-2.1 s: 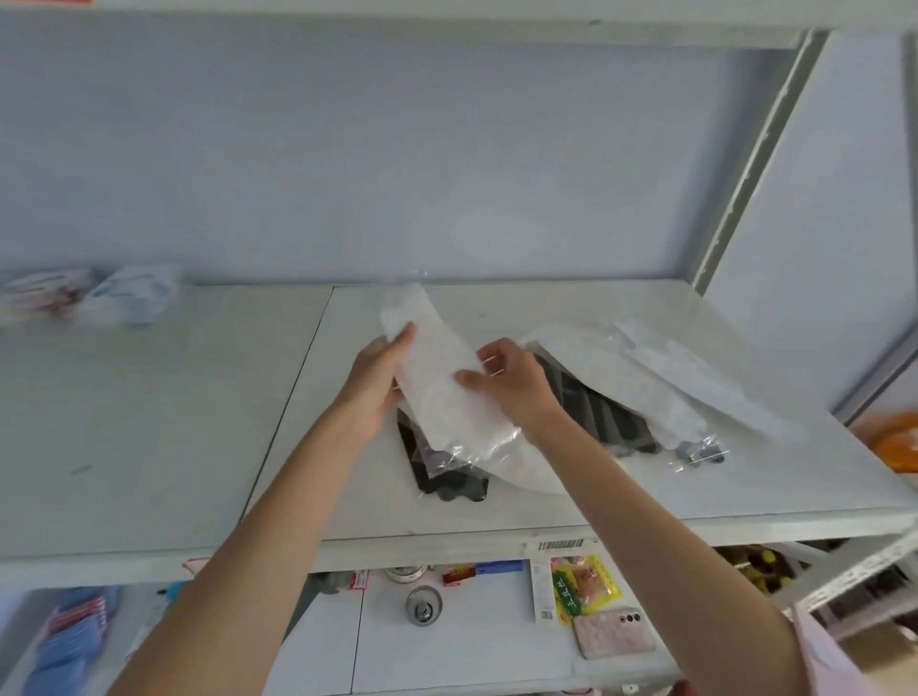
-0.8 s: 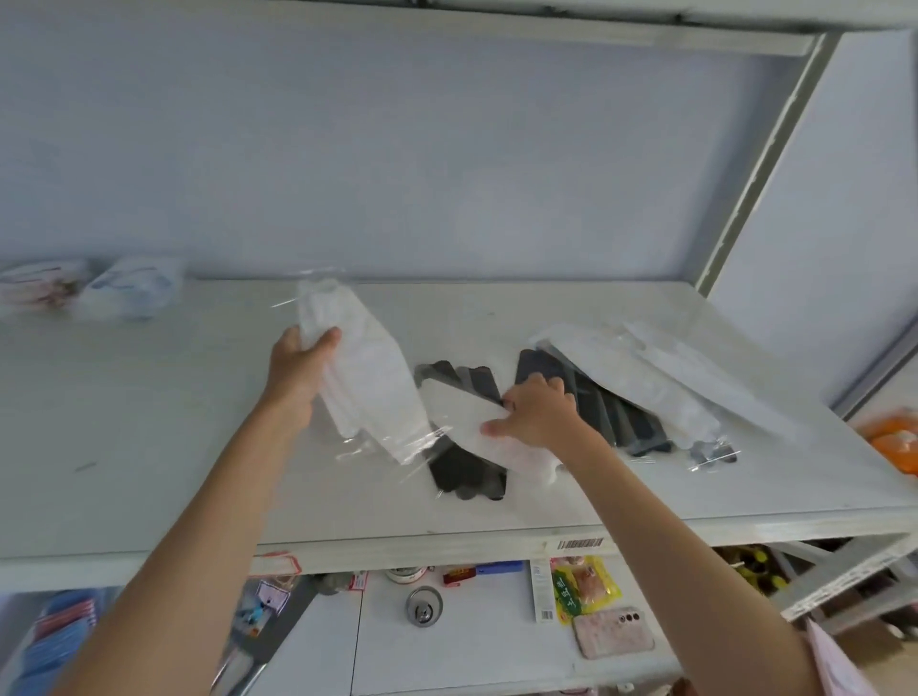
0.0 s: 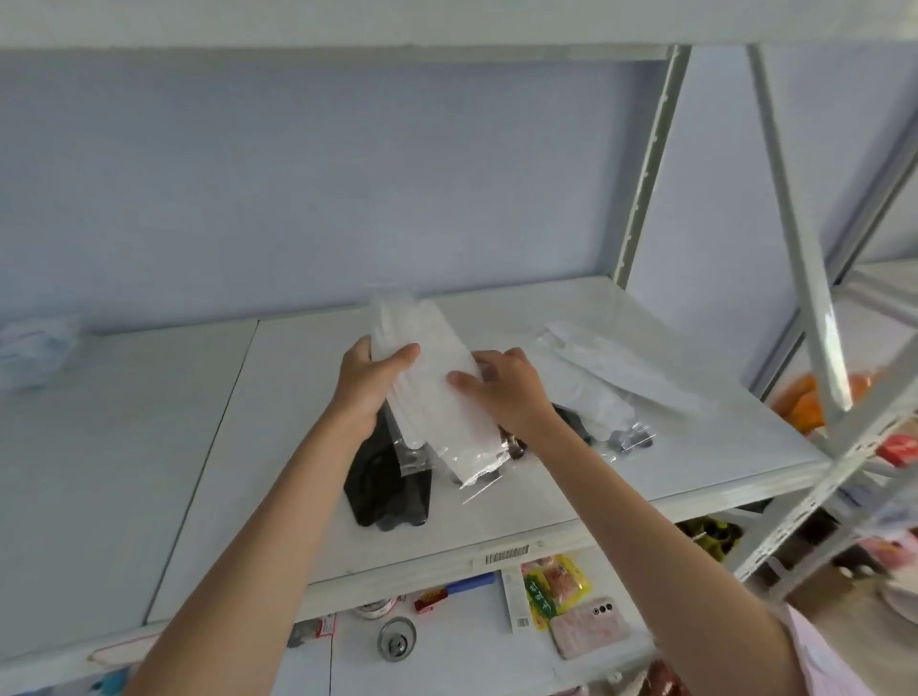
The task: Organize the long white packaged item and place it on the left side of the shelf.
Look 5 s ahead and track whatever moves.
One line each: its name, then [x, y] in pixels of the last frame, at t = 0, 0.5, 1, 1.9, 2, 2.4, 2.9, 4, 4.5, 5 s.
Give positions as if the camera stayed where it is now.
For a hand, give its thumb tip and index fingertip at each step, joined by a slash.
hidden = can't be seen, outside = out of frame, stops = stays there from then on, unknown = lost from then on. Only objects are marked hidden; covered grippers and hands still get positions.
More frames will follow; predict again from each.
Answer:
stack of long white packaged masks: [427, 387] [444, 379] [499, 379] [414, 379] [411, 378] [451, 363] [449, 356] [439, 372] [430, 362] [442, 317]
long white packaged mask: [627, 369] [629, 376] [522, 369] hidden hidden hidden hidden hidden hidden hidden
long white packaged mask: [578, 390] [578, 390] [579, 382] [581, 367] [582, 357] [537, 316] hidden hidden hidden hidden
long white packaged mask: hidden hidden hidden hidden hidden hidden [591, 375] [583, 370] [626, 316] hidden
left hand: [416, 348]/[403, 345] [428, 340]/[414, 334] [476, 321]/[461, 334] [395, 340]/[379, 335] [392, 338]/[377, 334] [429, 307]/[419, 316] [446, 321]/[421, 314] [432, 334]/[408, 330] [424, 322]/[402, 319] [439, 304]/[422, 295]
right hand: [450, 371]/[466, 357] [616, 394]/[652, 381] [520, 349]/[529, 349] [594, 349]/[598, 362] [599, 340]/[599, 345] [547, 323]/[548, 324] [603, 334]/[629, 336] [594, 376]/[610, 370] [627, 321]/[627, 317] [456, 330]/[481, 303]

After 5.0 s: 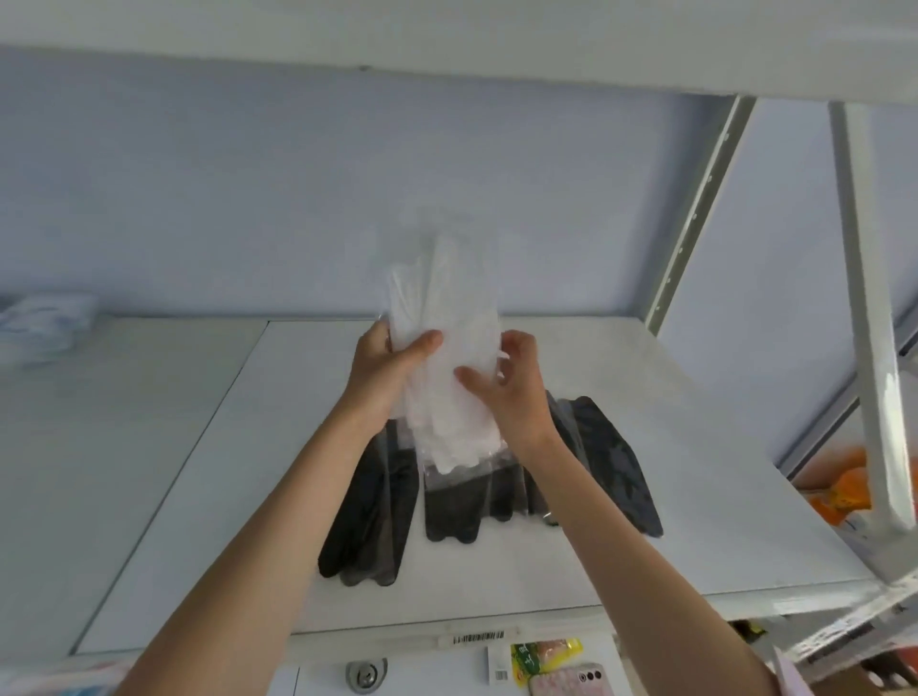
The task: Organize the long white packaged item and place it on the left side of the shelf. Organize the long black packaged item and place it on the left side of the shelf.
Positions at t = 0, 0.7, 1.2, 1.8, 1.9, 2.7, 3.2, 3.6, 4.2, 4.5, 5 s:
stack of long white packaged masks: [446, 352] [447, 342] [434, 343] [353, 315] [307, 324] [150, 336] outside outside outside stops
stack of long black packaged masks: [373, 509] [373, 509] [373, 509] [373, 509] [373, 509] [373, 509] [373, 509] [373, 509] [373, 509] [373, 509] [347, 492]
left hand: [443, 338]/[428, 324] [419, 324]/[404, 294] [410, 308]/[388, 275] [343, 256]/[315, 245] [278, 263]/[249, 248] [31, 297]/[44, 288] outside outside outside outside [227, 399]/[214, 417]
right hand: [459, 369]/[491, 342] [420, 397]/[454, 344] [408, 382]/[454, 328] [318, 366]/[362, 302] [274, 387]/[312, 320] [92, 401]/[135, 342] outside outside outside [91, 388]/[145, 364] [335, 479]/[387, 430]

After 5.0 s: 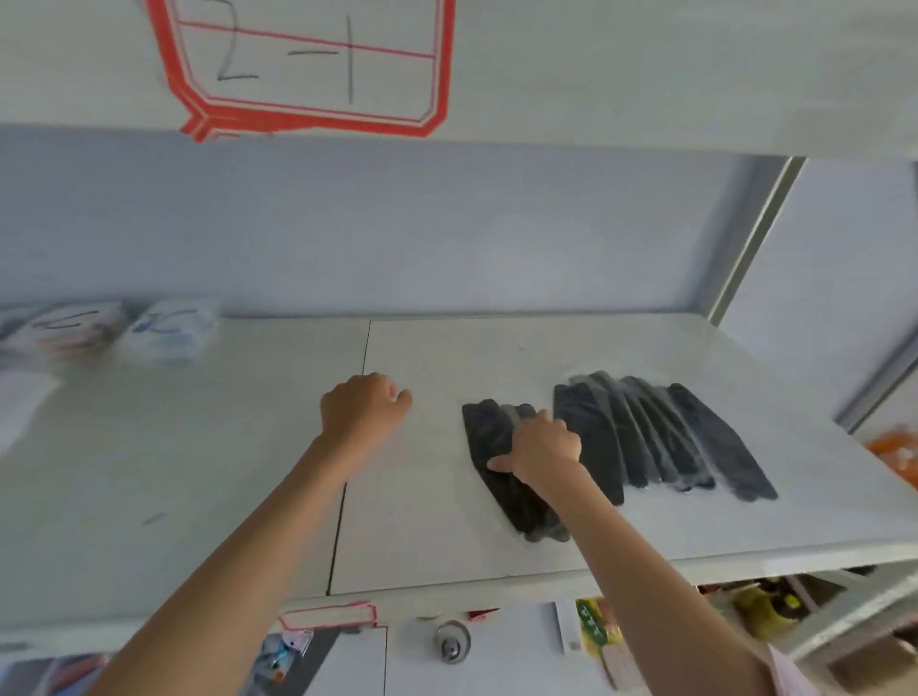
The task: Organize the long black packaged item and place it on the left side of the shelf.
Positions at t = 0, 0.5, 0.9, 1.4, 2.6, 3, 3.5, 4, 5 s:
stack of long black packaged masks: [509, 466] [460, 416] [412, 420] [424, 424] [448, 420] [463, 416] [474, 415] [482, 401] [510, 408]
long black packaged mask: hidden [560, 496] [560, 496] [560, 496] [535, 431] hidden hidden hidden hidden
long black packaged mask: [591, 438] [591, 438] [591, 438] [573, 447] hidden hidden hidden hidden hidden
long black packaged mask: [620, 428] [620, 428] [620, 428] [620, 428] [620, 428] [608, 427] [616, 382] hidden hidden
long black packaged mask: [653, 429] [653, 429] [653, 429] [653, 429] [653, 429] [644, 424] [633, 419] [623, 414] hidden
left hand: [397, 388]/[380, 405] [447, 385]/[446, 391] [394, 387]/[393, 386] [407, 390]/[406, 390] [431, 376]/[432, 380] [452, 379]/[434, 375] [461, 377]/[448, 374] [484, 369]/[461, 367] [518, 366]/[498, 382]
right hand: [489, 457]/[522, 415] [481, 409]/[488, 401] [522, 444]/[539, 435] [565, 447]/[609, 435] [509, 403]/[529, 395] [593, 402]/[636, 398] [620, 389]/[629, 390] [617, 395]/[651, 393] [538, 412]/[553, 407]

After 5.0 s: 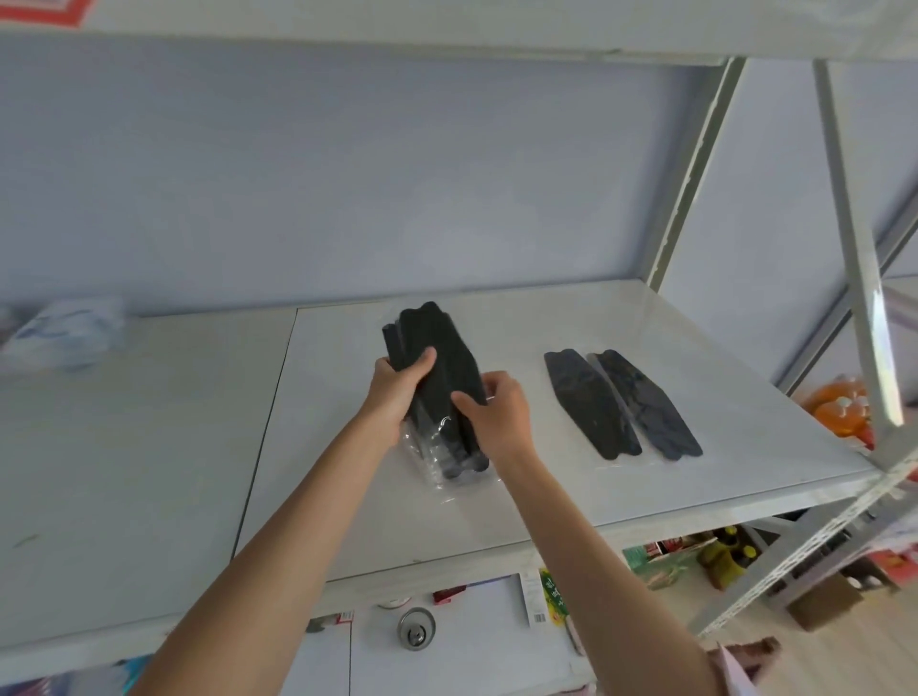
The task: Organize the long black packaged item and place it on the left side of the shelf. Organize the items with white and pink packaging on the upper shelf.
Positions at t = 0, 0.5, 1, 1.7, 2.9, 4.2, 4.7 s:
stack of long black packaged masks: [438, 387] [419, 392] [412, 390] [404, 342] [80, 377] outside outside
long black packaged mask: [650, 405] [632, 402] [439, 386] hidden hidden hidden hidden
left hand: [433, 341]/[420, 361] [414, 359]/[391, 363] [387, 331]/[406, 346] [378, 323]/[360, 294] [12, 361]/[10, 348] outside/[13, 388] unknown
right hand: [457, 388]/[475, 382] [590, 410]/[655, 403] [452, 380]/[447, 388] [387, 389]/[431, 328] outside/[26, 386] [211, 398]/[237, 367] unknown

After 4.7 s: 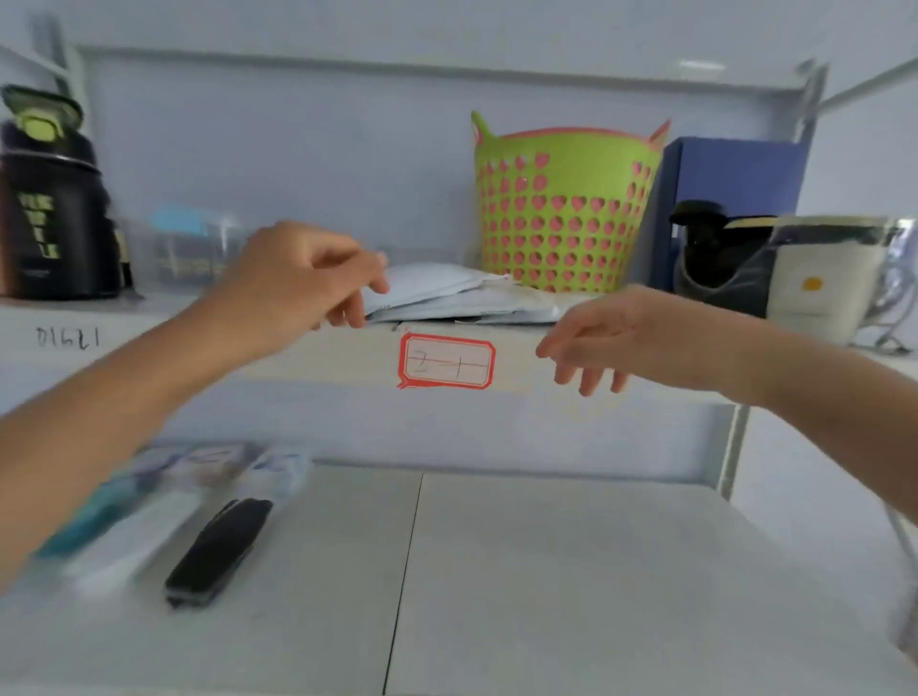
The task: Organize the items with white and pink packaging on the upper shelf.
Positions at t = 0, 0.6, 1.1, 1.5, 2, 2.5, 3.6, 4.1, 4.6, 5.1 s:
white rectangular mask packet: [423, 283] [412, 280] [459, 183] [379, 143] [391, 135] [442, 205] [559, 279] [611, 204] [602, 277] [612, 266]
white rectangular mask packet: [459, 306] [459, 306] [459, 306] [443, 302] [477, 293] [492, 237] [561, 307] [618, 244] [608, 296] hidden
white rectangular mask packet: hidden [548, 281] [548, 281] [548, 281] [548, 281] [548, 281] [571, 300] [625, 249] [622, 293] hidden
left hand: [389, 251]/[387, 285] [394, 278]/[359, 265] [427, 184]/[369, 157] [354, 147]/[338, 149] [354, 151]/[352, 159] [406, 206]/[414, 215] [522, 274]/[506, 283] [563, 194]/[566, 213] [578, 263]/[552, 280] [583, 240]/[564, 242]
right hand: [546, 345]/[533, 359] [507, 244]/[524, 273] [490, 201]/[506, 195] [468, 293]/[512, 290] [500, 270]/[529, 273] [530, 195]/[521, 201] [604, 277]/[624, 305] [661, 205]/[657, 208] [641, 279]/[652, 284] [672, 262]/[652, 246]

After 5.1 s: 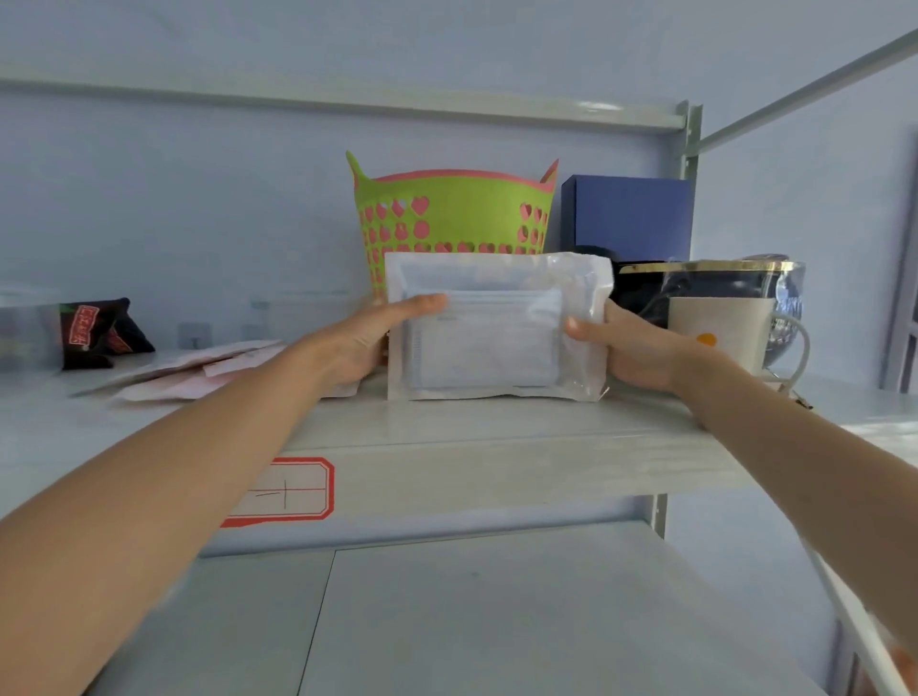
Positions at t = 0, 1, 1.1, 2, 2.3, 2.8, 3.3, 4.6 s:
white rectangular mask packet: [496, 327] [515, 364] stops
pink printed packet: [179, 366] [179, 366] [178, 365] [171, 358] [153, 291] [234, 337] [255, 343] [263, 331]
pink printed packet: [247, 360] [247, 360] [247, 360] [271, 355] [241, 351] [207, 356] [209, 366] [226, 345]
pink printed packet: [169, 387] [169, 387] [169, 387] [169, 387] [169, 387] [169, 387] [67, 378] [104, 353]
left hand: [451, 305]/[447, 297] [417, 311]/[404, 312] [306, 269]/[312, 273] [197, 364]/[168, 352] [161, 294]/[155, 282] [215, 325]/[223, 296] [209, 327]/[217, 346] [230, 315]/[225, 331]
right hand: [556, 325]/[542, 298] [551, 339]/[584, 313] [529, 313]/[550, 304] [330, 352]/[382, 329] [311, 339]/[357, 331] [280, 319]/[309, 320] [279, 338]/[332, 336] [289, 316]/[315, 327]

